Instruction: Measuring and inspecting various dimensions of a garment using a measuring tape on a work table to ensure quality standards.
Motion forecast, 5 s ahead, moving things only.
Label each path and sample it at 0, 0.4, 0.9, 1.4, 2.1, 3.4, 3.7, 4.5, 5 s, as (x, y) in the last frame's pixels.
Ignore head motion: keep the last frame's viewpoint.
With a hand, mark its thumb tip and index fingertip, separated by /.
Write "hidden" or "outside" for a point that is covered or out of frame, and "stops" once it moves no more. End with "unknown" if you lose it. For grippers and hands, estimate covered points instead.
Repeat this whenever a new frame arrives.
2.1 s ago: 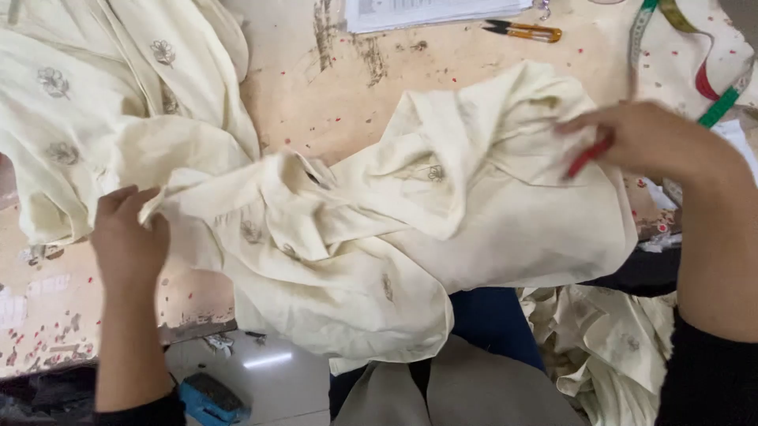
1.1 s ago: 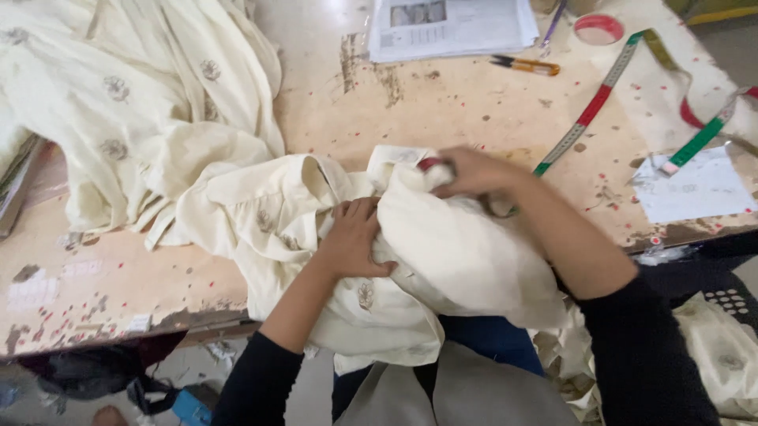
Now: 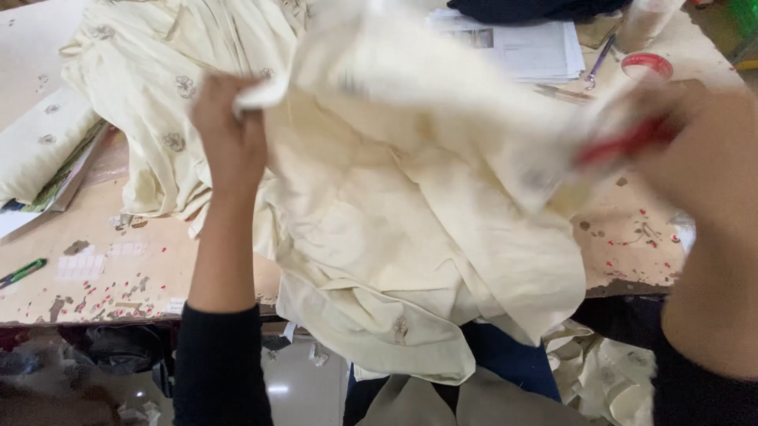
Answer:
cream embroidered blouse: (415, 195) (425, 234) (409, 237) (412, 235) (422, 139) (447, 222) (440, 219) (435, 216) (439, 210)
multicolored measuring tape: (616, 148) (639, 116) (613, 172) (623, 175) (674, 124) (736, 151) (737, 149) (726, 150) (727, 146)
left hand: (248, 105)/(263, 81) (329, 239)/(345, 220) (371, 252)/(385, 224) (279, 219)/(284, 176) (116, 98)/(114, 7) (299, 232)/(280, 236) (277, 226)/(270, 239) (286, 247)/(278, 253) (281, 247)/(280, 234)
right hand: (649, 162)/(613, 124) (532, 150)/(537, 164) (402, 142)/(375, 127) (412, 164)/(386, 155) (709, 14)/outside (556, 218)/(568, 202) (579, 208)/(555, 190) (545, 224)/(537, 205) (597, 221)/(575, 189)

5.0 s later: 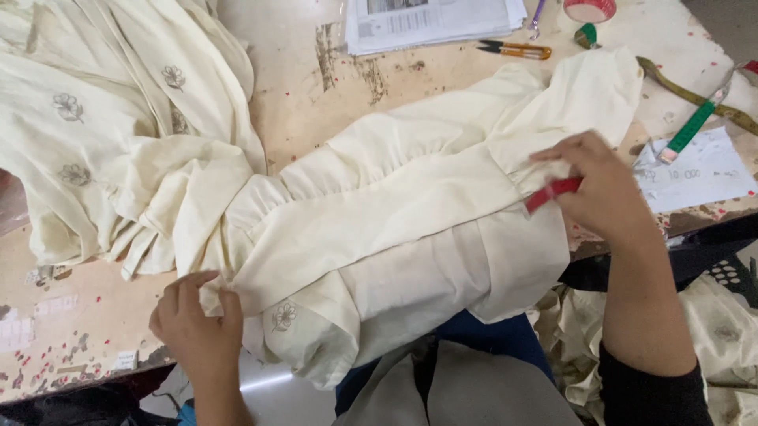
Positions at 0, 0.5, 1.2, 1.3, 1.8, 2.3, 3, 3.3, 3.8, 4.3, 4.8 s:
cream embroidered blouse: (391, 213) (391, 215) (373, 224) (365, 215) (387, 210) (391, 213) (402, 221) (397, 215) stops
multicolored measuring tape: (681, 95) (658, 80) (485, 190) (447, 227) (444, 222) (672, 128) (571, 184) (582, 232) (487, 156) (486, 134) (461, 170)
left hand: (220, 292)/(216, 277) (280, 251)/(267, 227) (199, 315)/(205, 298) (186, 328)/(190, 314) (210, 313)/(204, 318) (253, 263)/(223, 283) (233, 228)/(209, 217) (185, 203)/(177, 211) (204, 237)/(198, 251) (223, 265)/(209, 285) (216, 258)/(212, 268)
right hand: (558, 193)/(531, 161) (489, 170)/(493, 152) (387, 209)/(382, 191) (319, 292)/(328, 293) (285, 266)/(289, 257) (510, 178)/(520, 175) (477, 144)/(492, 153) (466, 159)/(479, 153) (472, 157)/(482, 151) (487, 148)/(491, 146) (473, 179)/(483, 168)

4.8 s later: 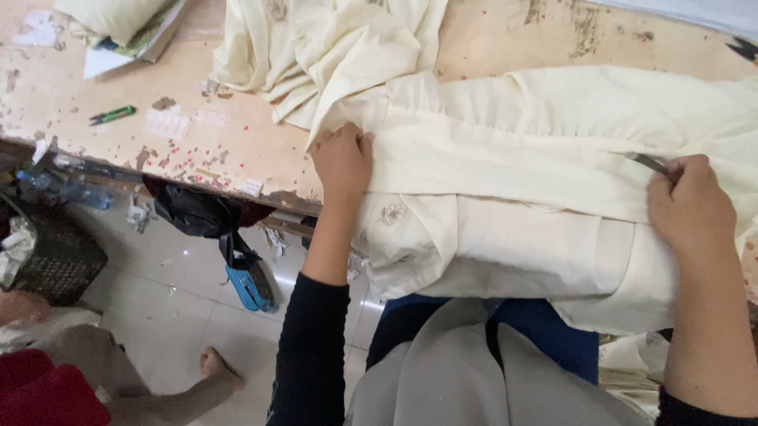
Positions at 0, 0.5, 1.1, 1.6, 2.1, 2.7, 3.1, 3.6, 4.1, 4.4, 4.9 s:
cream embroidered blouse: (521, 183) (537, 166) (524, 173) (532, 169) (532, 179) stops
multicolored measuring tape: (649, 163) (629, 216) (580, 209) (581, 202) (587, 207) (564, 183) (563, 188) (559, 189) (545, 182) (541, 179) outside
left hand: (368, 135)/(360, 142) (370, 171)/(363, 172) (359, 170)/(366, 162) (347, 171)/(361, 158) (373, 171)/(364, 157) (375, 168)/(374, 162) (380, 168)/(377, 161) (377, 170)/(374, 158) (366, 163)/(363, 160) (358, 161)/(356, 158) (528, 78)/(528, 72)
right hand: (660, 178)/(676, 173) (429, 178)/(424, 162) (399, 170)/(399, 164) (395, 162)/(388, 156) (399, 177)/(394, 172) (754, 193)/outside (736, 203)/(746, 198) (732, 201)/(742, 198) (704, 196)/(708, 191) (698, 212)/(704, 190) outside

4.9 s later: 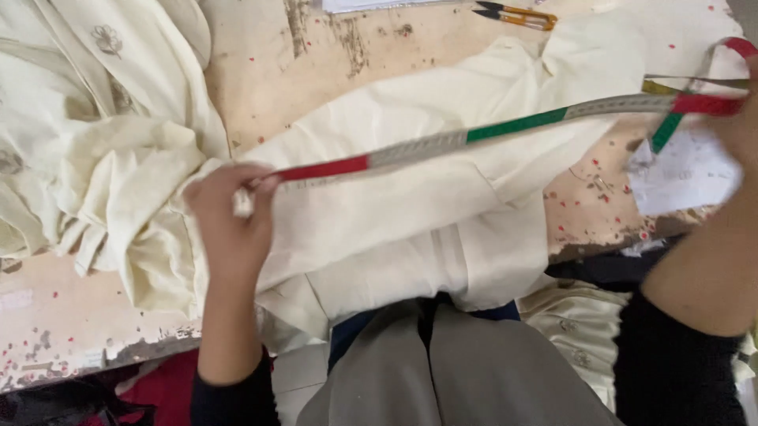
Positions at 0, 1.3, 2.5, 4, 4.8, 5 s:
cream embroidered blouse: (391, 195) (379, 202) (377, 224) (373, 204) (369, 215) (365, 211)
multicolored measuring tape: (515, 125) (664, 166) (655, 195) (529, 286) (478, 293) (525, 283)
left hand: (278, 173)/(272, 171) (361, 265)/(360, 241) (364, 304)/(350, 279) (317, 263)/(319, 246) (180, 357)/(131, 326) (166, 327)/(150, 308)
right hand: (679, 152)/(697, 104) (518, 197)/(519, 189) (528, 208)/(510, 213) (384, 277)/(376, 264) (345, 311)/(298, 300) (347, 252)/(314, 229)

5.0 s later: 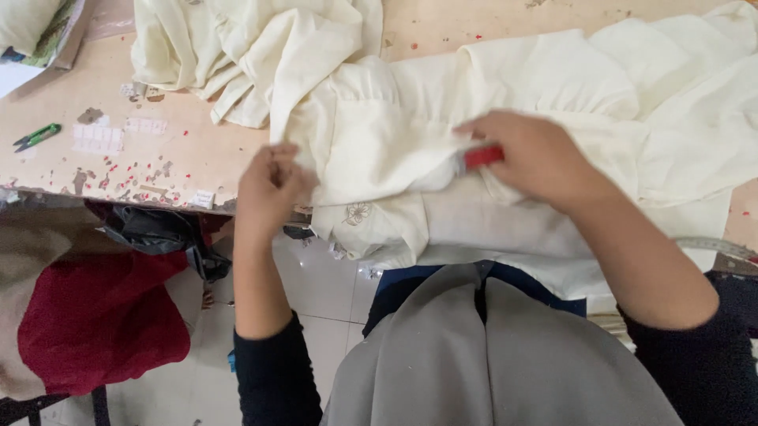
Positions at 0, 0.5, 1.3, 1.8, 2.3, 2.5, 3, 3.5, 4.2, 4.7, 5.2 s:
cream embroidered blouse: (497, 148) (493, 149) (504, 159) (490, 155) (509, 151) (509, 149) (543, 115) (544, 119) (548, 125) (549, 124) (539, 134)
multicolored measuring tape: (717, 246) (676, 275) (603, 222) (624, 237) (757, 211) outside outside outside outside outside outside
left hand: (304, 176)/(294, 155) (306, 196)/(293, 201) (309, 145)/(290, 141) (304, 195)/(266, 195) (414, 194)/(392, 144) (423, 178)/(398, 132) (424, 112)/(422, 88) (438, 169)/(440, 144) (520, 184)/(510, 117) (494, 129)/(480, 62) (608, 226)/(587, 178)
right hand: (495, 167)/(468, 133) (439, 206)/(441, 170) (379, 144)/(391, 160) (478, 286)/(461, 274) (575, 207)/(564, 174) (624, 145)/(616, 113) (750, 93)/(724, 50) (561, 171)/(563, 153) (544, 141)/(541, 98) (601, 120)/(599, 50) (684, 181)/(701, 144)

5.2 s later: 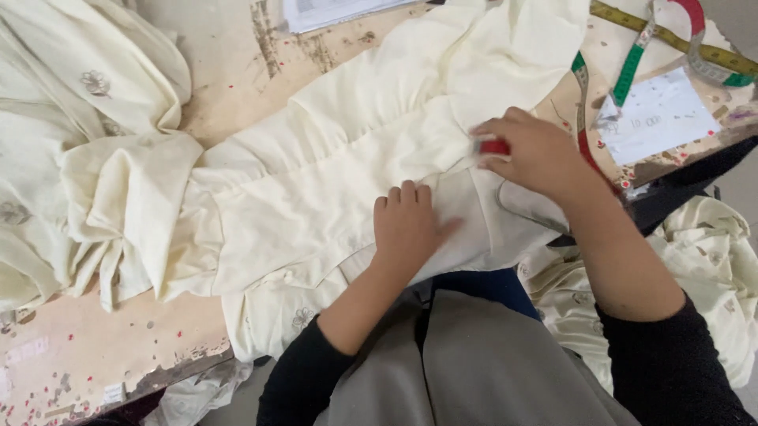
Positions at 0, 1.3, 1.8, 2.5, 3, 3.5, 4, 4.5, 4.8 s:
multicolored measuring tape: (586, 142) (463, 175) (436, 240) (437, 238) (480, 238) (410, 211) (406, 211) (382, 202) (384, 201)
left hand: (459, 227)/(422, 198) (169, 330)/(173, 322) (198, 292)/(200, 293) (202, 291)/(180, 287) (206, 310)/(181, 304) (201, 300)/(166, 304) (219, 292)/(173, 298) (221, 287)/(182, 299) (225, 286)/(185, 300)
right hand: (484, 169)/(478, 137) (343, 221)/(317, 212) (301, 299)/(294, 284) (296, 286)/(289, 283) (298, 291)/(290, 272) (241, 285)/(239, 273) (233, 287)/(239, 268) (501, 138)/(507, 131) (498, 139)/(501, 134)

